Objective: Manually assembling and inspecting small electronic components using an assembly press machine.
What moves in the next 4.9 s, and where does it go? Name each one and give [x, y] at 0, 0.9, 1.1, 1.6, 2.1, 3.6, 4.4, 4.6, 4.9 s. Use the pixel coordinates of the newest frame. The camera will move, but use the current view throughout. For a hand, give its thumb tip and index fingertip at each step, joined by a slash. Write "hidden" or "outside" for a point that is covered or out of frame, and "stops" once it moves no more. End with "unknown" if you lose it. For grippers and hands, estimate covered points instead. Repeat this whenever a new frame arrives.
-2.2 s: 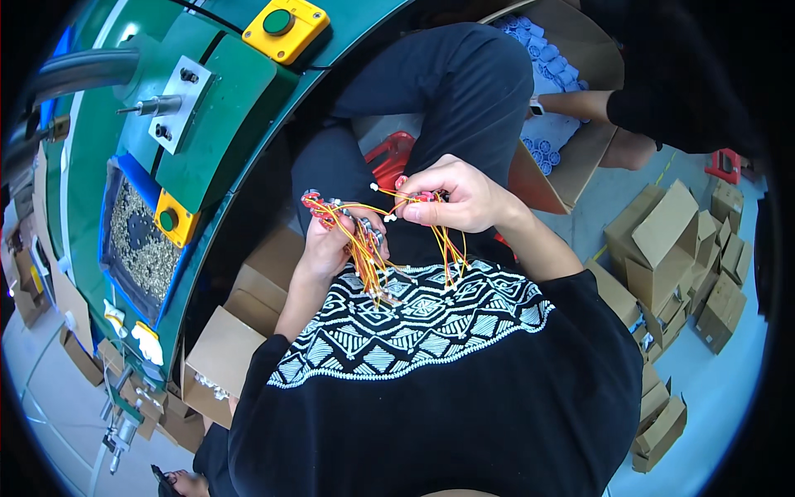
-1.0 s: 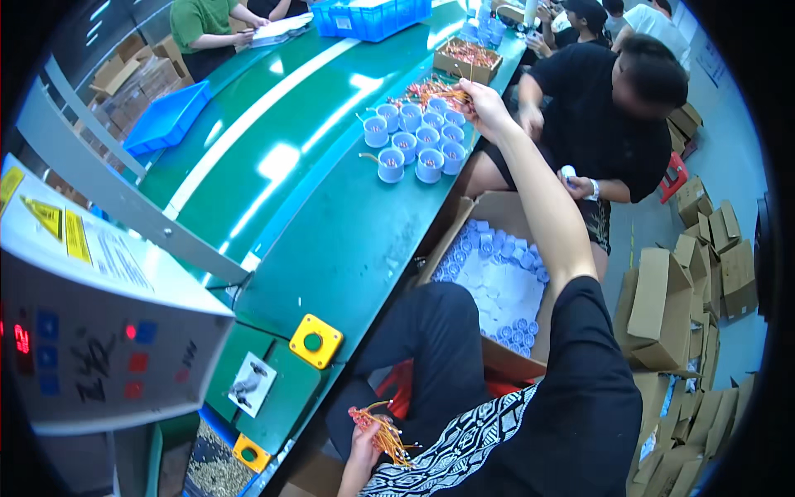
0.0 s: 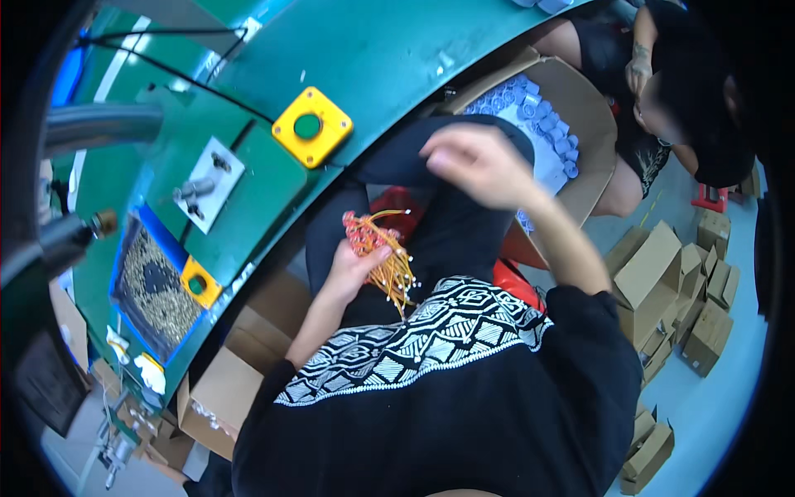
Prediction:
bundle of orange wires with red components: [379, 252] [384, 299] [382, 299] [384, 300] [382, 300] [392, 300] [394, 306] [393, 304] [380, 289]
small bunch of orange wires with red components: hidden hidden hidden hidden hidden hidden [414, 274] [421, 249] [411, 270]
left hand: [386, 249]/[388, 237] [377, 285]/[386, 276] [374, 276]/[384, 272] [377, 276]/[385, 270] [379, 283]/[384, 274] [381, 290]/[396, 280] [389, 302]/[403, 283] [390, 298]/[397, 275] [376, 276]/[371, 255]
right hand: [442, 148]/[435, 137] [359, 270]/[353, 259] [360, 271]/[354, 261] [369, 281]/[357, 268] [365, 284]/[357, 275] [371, 262]/[362, 257] [386, 238]/[373, 242] [406, 205]/[401, 219] [372, 253]/[383, 253]

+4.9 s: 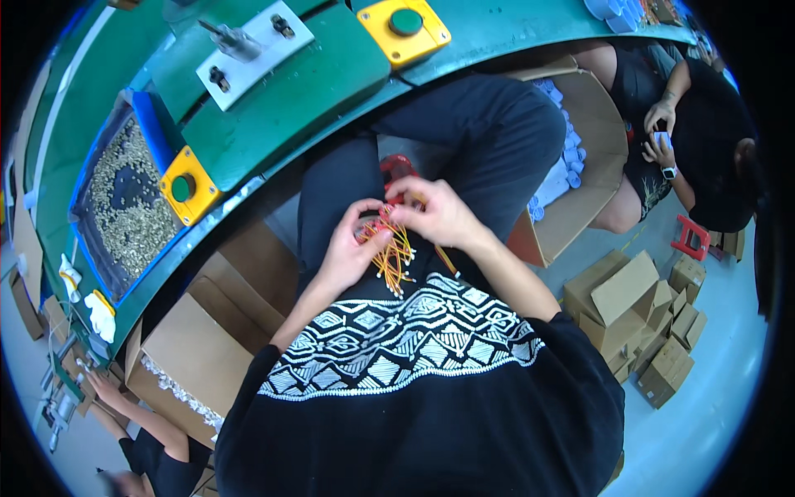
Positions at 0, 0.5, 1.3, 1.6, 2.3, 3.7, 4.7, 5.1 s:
bundle of orange wires with red components: [389, 245] [390, 247] [381, 254] [384, 261] [380, 263] [387, 285] [376, 247] [372, 232]
small bunch of orange wires with red components: [429, 230] hidden hidden hidden [409, 246] [404, 260] hidden hidden
left hand: [386, 230]/[383, 207] [390, 223]/[395, 226] [379, 233]/[383, 232] [380, 239]/[384, 240] [384, 256]/[376, 213] [390, 265]/[390, 265] unknown
right hand: [391, 202]/[399, 206] [384, 220]/[389, 212] [378, 229]/[382, 220] [378, 236]/[382, 226] [387, 234]/[382, 231] [383, 255]/[390, 250] unknown

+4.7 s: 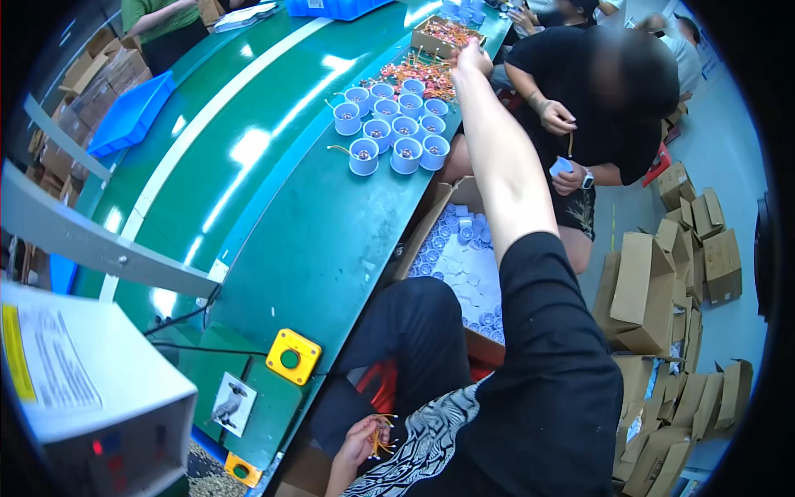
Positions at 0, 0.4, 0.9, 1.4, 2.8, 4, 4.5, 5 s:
bundle of orange wires with red components: [390, 440] [383, 432] [391, 422] [405, 440] [394, 442] [400, 439] [407, 443] [409, 446]
right hand: [474, 40]/[468, 47] [434, 38]/[432, 48] [386, 386]/[386, 376] [397, 432]/[387, 422] [391, 437]/[372, 421] [384, 424]/[385, 430] [384, 433]/[386, 433] [391, 435]/[391, 439]

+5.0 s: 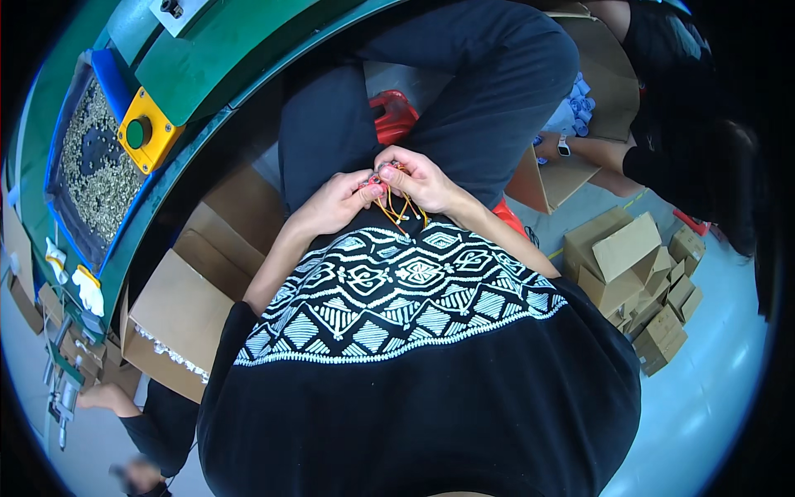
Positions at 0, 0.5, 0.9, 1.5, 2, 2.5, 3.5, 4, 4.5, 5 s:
bundle of orange wires with red components: [394, 199] [390, 200] [385, 196] [377, 191] [379, 187] [391, 184] [533, 90] hidden hidden hidden
left hand: [384, 187]/[381, 196] [375, 172]/[378, 190] [369, 176]/[370, 186] [372, 174]/[378, 170] [375, 171]/[379, 173] [390, 180]/[388, 178] [347, 142]/[348, 116] [255, 160]/[243, 148] [269, 131]/[265, 124] [264, 120]/[261, 114]
right hand: [382, 170]/[377, 178] [378, 167]/[384, 162] [369, 165]/[364, 168] [370, 174]/[372, 163] [377, 169]/[384, 165] [380, 154]/[379, 160] [562, 57]/[553, 61] unknown

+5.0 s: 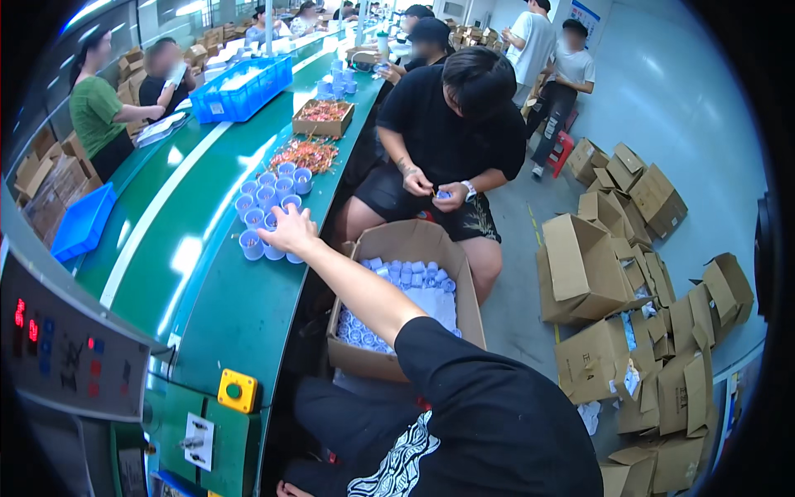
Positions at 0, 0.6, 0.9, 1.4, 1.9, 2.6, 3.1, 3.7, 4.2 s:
lavender plastic cup housing: [252, 245] [227, 321] stops
lavender plastic cup housing: [275, 247] [261, 284] [255, 304] stops
lavender plastic cup housing: [296, 252] [255, 328] [263, 329] stops
lavender plastic cup housing: [256, 221] [215, 293] stops
lavender plastic cup housing: [266, 198] [224, 252] [222, 260] stops
lavender plastic cup housing: [246, 206] [246, 206] [246, 206] [246, 206] [246, 228] [236, 268] stops
lavender plastic cup housing: [250, 190] [250, 190] [250, 190] [250, 190] [232, 212] [206, 254] stops
lavender plastic cup housing: [283, 188] [283, 188] [283, 188] [258, 206] hidden hidden [221, 262] stops
lavender plastic cup housing: [318, 198] [318, 198] [301, 201] [275, 206] [272, 217] [253, 255] stops
lavender plastic cup housing: [287, 171] [287, 171] [287, 171] [254, 187] [243, 191] [226, 220] [212, 248] stops
lavender plastic cup housing: [303, 180] [303, 180] [303, 180] [296, 186] [289, 191] [277, 240] [276, 232] [206, 401] [174, 440]
left hand: [284, 484]/[280, 482] outside/[290, 496] outside/[287, 494] [290, 496]/outside [288, 494]/[284, 493] [287, 492]/[283, 490] [293, 487]/[294, 485] outside/[226, 493] outside
right hand: [259, 236]/[276, 211] [217, 292]/[228, 259] [254, 198]/[266, 176] [250, 197]/[261, 177] [235, 212]/[244, 194] [217, 236]/[222, 224] [281, 243]/[284, 226] [223, 408]/[195, 369] [192, 444]/[164, 415]

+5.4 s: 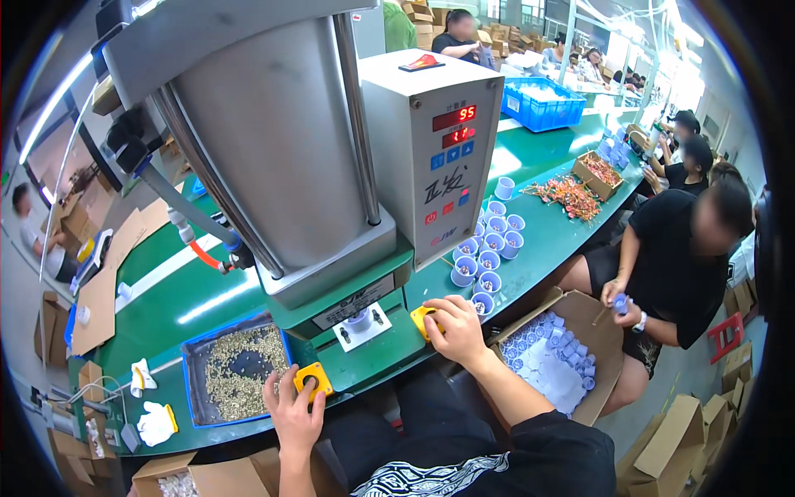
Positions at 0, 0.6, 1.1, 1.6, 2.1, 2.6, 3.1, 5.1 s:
lavender plastic cup housing: [358, 321] [358, 321] [358, 321] [358, 321] [358, 321] [358, 321] [358, 321] [401, 292]
tiny brass eyelet: hidden hidden [281, 368] [314, 313] [355, 294] hidden hidden hidden
left hand: [315, 391]/[308, 383] [285, 388]/[283, 382] [276, 370]/[273, 366] [315, 320]/[309, 316] [358, 300]/[345, 290] [339, 326]/[333, 326] [317, 374]/[312, 367] [278, 376]/[275, 371]
right hand: [433, 319]/[430, 314] [430, 296]/[419, 293] [492, 280]/[469, 258] [414, 295]/[413, 288] [415, 302]/[415, 303] [433, 310]/[433, 306] [435, 314]/[433, 299] [402, 291]/[413, 256]

